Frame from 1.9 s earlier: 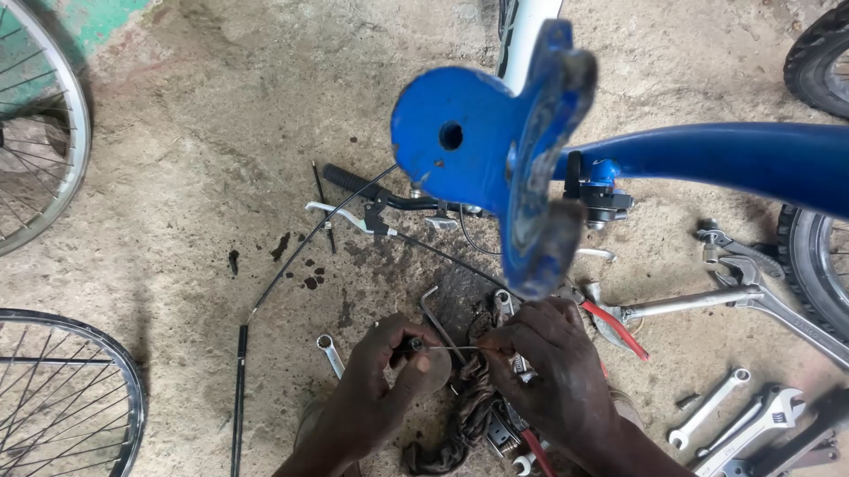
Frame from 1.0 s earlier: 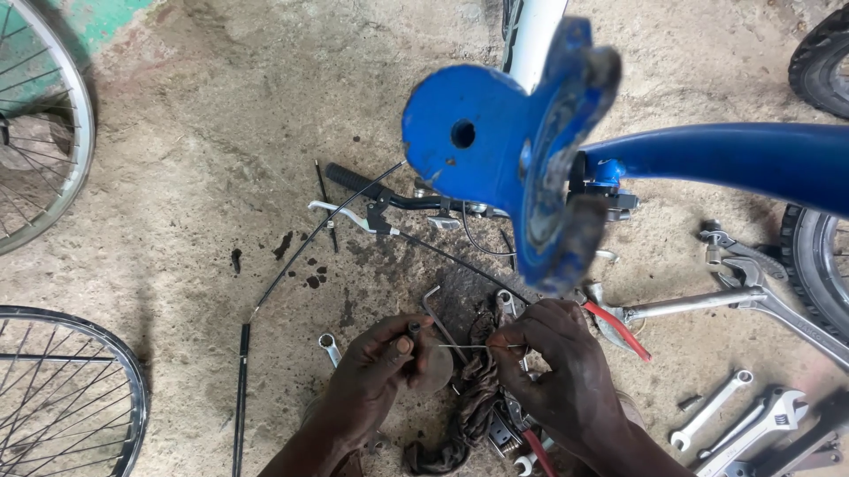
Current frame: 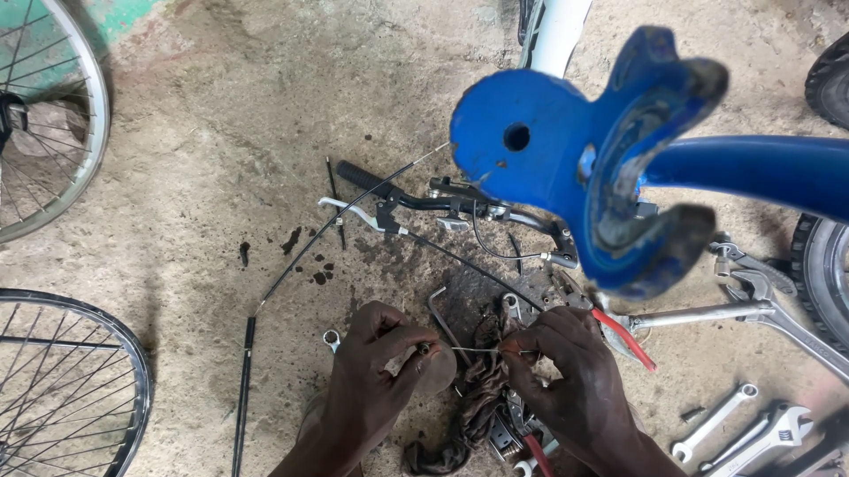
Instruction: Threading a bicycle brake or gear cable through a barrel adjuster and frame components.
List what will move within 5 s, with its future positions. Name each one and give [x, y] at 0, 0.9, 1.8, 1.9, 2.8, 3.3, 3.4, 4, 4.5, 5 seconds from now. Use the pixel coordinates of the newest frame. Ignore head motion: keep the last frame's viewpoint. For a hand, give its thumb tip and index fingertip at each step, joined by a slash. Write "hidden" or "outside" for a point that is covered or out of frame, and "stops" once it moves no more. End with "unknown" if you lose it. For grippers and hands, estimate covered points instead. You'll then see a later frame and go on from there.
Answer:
brake cable with black housing: [517, 294] [504, 284] [519, 296] [518, 297] [523, 297] [521, 297] [520, 297] [496, 298] [462, 298] [463, 300]
small black barrel adjuster: hidden [423, 336] [429, 344] [428, 344] [434, 349] [437, 350] [440, 350] [463, 351] hidden hidden
left hand: [433, 352]/[433, 333] [408, 329]/[424, 328] [415, 332]/[427, 339] [415, 332]/[429, 335] [423, 338]/[425, 330] [428, 341]/[428, 332] [432, 344]/[430, 333] [457, 355]/[451, 328] [494, 364]/[503, 322] [502, 376]/[503, 374]
right hand: [508, 350]/[512, 358] [500, 351]/[506, 357] [494, 362]/[496, 365] [496, 362]/[497, 365] [495, 357]/[501, 361] [495, 362]/[499, 369] [491, 359]/[496, 364] [484, 363]/[488, 361] [516, 350]/[515, 372] [513, 364]/[543, 393]

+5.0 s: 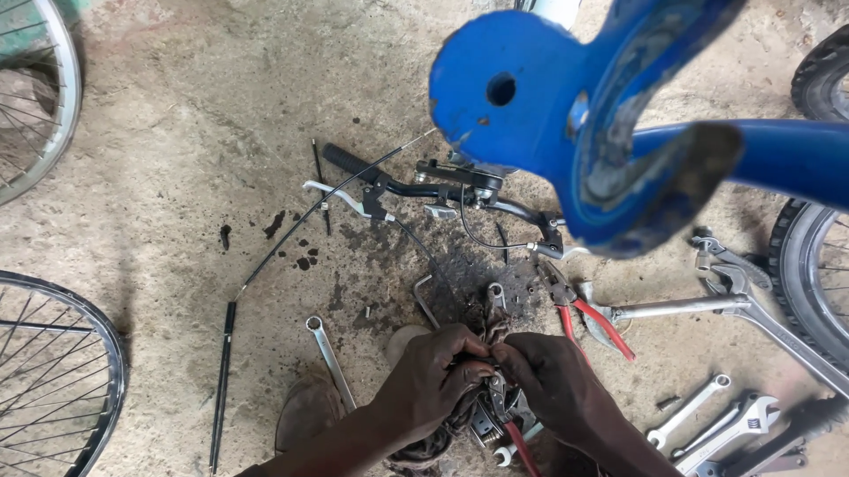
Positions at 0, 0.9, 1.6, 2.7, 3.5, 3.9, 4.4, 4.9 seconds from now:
red-handled pliers: [573, 307] [577, 307] [536, 363] [513, 361] [512, 361] [515, 362] [522, 370] [596, 316]
left hand: [485, 361]/[486, 360] [459, 348]/[478, 354] [471, 355]/[479, 353] [466, 348]/[465, 356] [464, 348]/[458, 314] [468, 350]/[465, 346] [491, 370]/[504, 409] [487, 356]/[492, 370]
right hand: [496, 350]/[524, 379] [587, 333]/[607, 315] [530, 406]/[510, 382] [513, 395]/[515, 357] [519, 395]/[512, 367] [517, 400]/[532, 363] [521, 366]/[503, 340] [586, 370]/[620, 312]

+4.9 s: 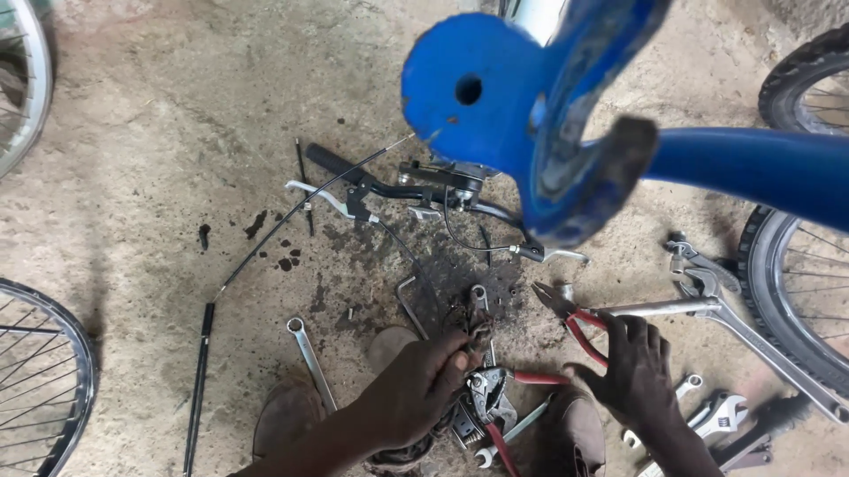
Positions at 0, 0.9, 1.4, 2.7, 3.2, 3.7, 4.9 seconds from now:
red-handled pliers: [576, 319] [573, 346] stops
left hand: [469, 360]/[474, 373] [476, 385]/[478, 384] [469, 370]/[471, 397] [475, 394]/[473, 400] [468, 386]/[482, 382] [475, 382]/[478, 391] [460, 393]/[476, 390]
right hand: [567, 372]/[599, 315] [482, 375]/[502, 391] [493, 369]/[508, 384] [488, 372]/[518, 397] [503, 376]/[511, 402] [494, 381]/[498, 379] [485, 383]/[504, 393]

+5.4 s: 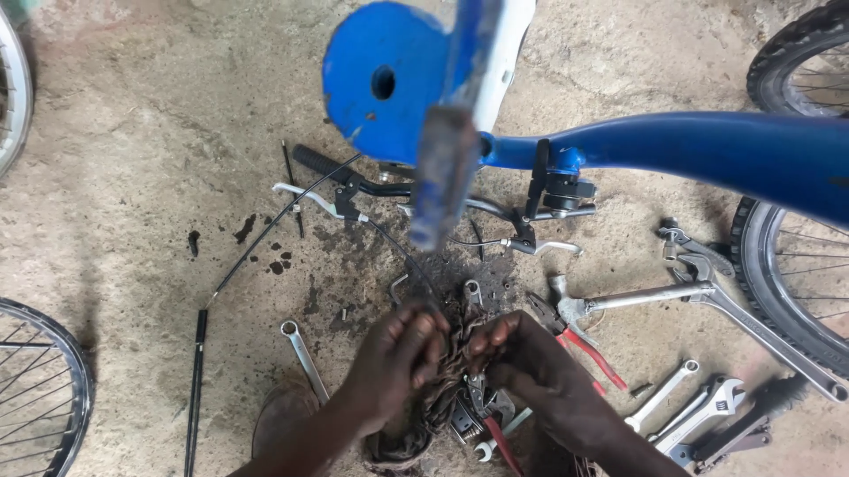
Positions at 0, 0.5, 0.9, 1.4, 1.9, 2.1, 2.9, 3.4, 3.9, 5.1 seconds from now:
brake cable with black housing: [424, 281] [428, 277] [430, 278] [432, 278] [446, 283] [449, 284] [449, 284] [451, 284] [451, 286] [437, 283]
small black barrel adjuster: hidden [374, 288] [387, 303] [396, 304] [374, 302] [376, 303] [385, 306] [385, 307] [387, 312] [450, 346]
left hand: [428, 318]/[444, 334] [363, 277]/[375, 265] [374, 290]/[389, 290] [386, 296]/[383, 282] [361, 291]/[372, 303] [363, 293]/[376, 295] [376, 297]/[377, 298] [375, 296]/[376, 299] [379, 301]/[378, 297] [455, 355]/[457, 332]
right hand: [492, 373]/[491, 349] [421, 338]/[437, 359] [426, 335]/[433, 351] [433, 336]/[433, 336] [427, 334]/[434, 347] [435, 333]/[443, 351] [439, 344]/[445, 354] [442, 338]/[444, 352] [450, 340]/[447, 354] [449, 339]/[438, 342]

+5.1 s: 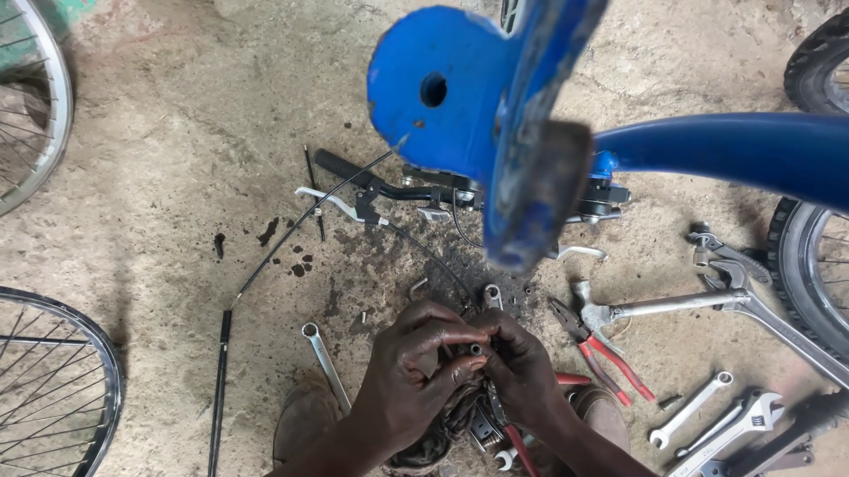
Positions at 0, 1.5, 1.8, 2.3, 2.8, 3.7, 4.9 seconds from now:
brake cable with black housing: [460, 285] [470, 284] [464, 283] [436, 274] [433, 275] [443, 281] [443, 283]
small black barrel adjuster: [475, 350] hidden [449, 341] [360, 314] [348, 323] [365, 319] [366, 313]
left hand: [481, 358]/[482, 335] [432, 335]/[453, 332] [357, 306]/[388, 310] [286, 293]/[279, 295] [272, 288]/[303, 281] [348, 314]/[360, 310] [345, 307]/[351, 292]
right hand: [473, 341]/[461, 344] [461, 378]/[476, 327] [474, 357]/[466, 315] [409, 309]/[400, 303] [399, 314]/[393, 320] [412, 310]/[409, 322] [415, 311]/[411, 315]

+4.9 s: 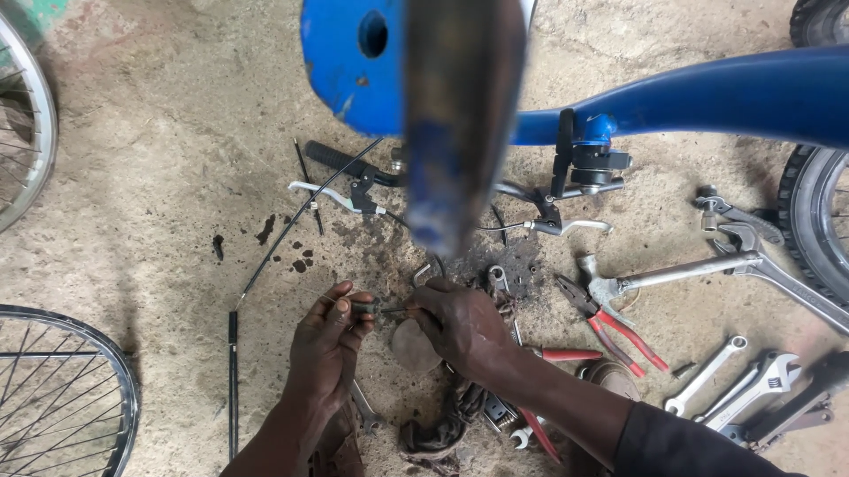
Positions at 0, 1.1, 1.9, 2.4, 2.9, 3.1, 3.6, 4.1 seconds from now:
brake cable with black housing: [440, 272] [436, 255] [432, 240] [433, 257] [423, 264] [427, 265] [435, 273] [430, 263]
small black barrel adjuster: [366, 307] hidden [579, 287] [585, 286] [567, 294] [566, 293] [564, 300] [514, 313]
left hand: [344, 304]/[349, 288] [441, 319]/[459, 284] [558, 258]/[580, 260] [478, 307]/[506, 305] [477, 325]/[504, 318] [471, 331]/[483, 309] [469, 334]/[498, 313] [481, 333]/[485, 299]
right hand: [414, 303]/[410, 307] [450, 323]/[454, 328] [595, 288]/[594, 287] [589, 292]/[583, 273] [576, 297]/[578, 280] [575, 299]/[576, 282] [559, 313]/[568, 294] [539, 317]/[519, 298]

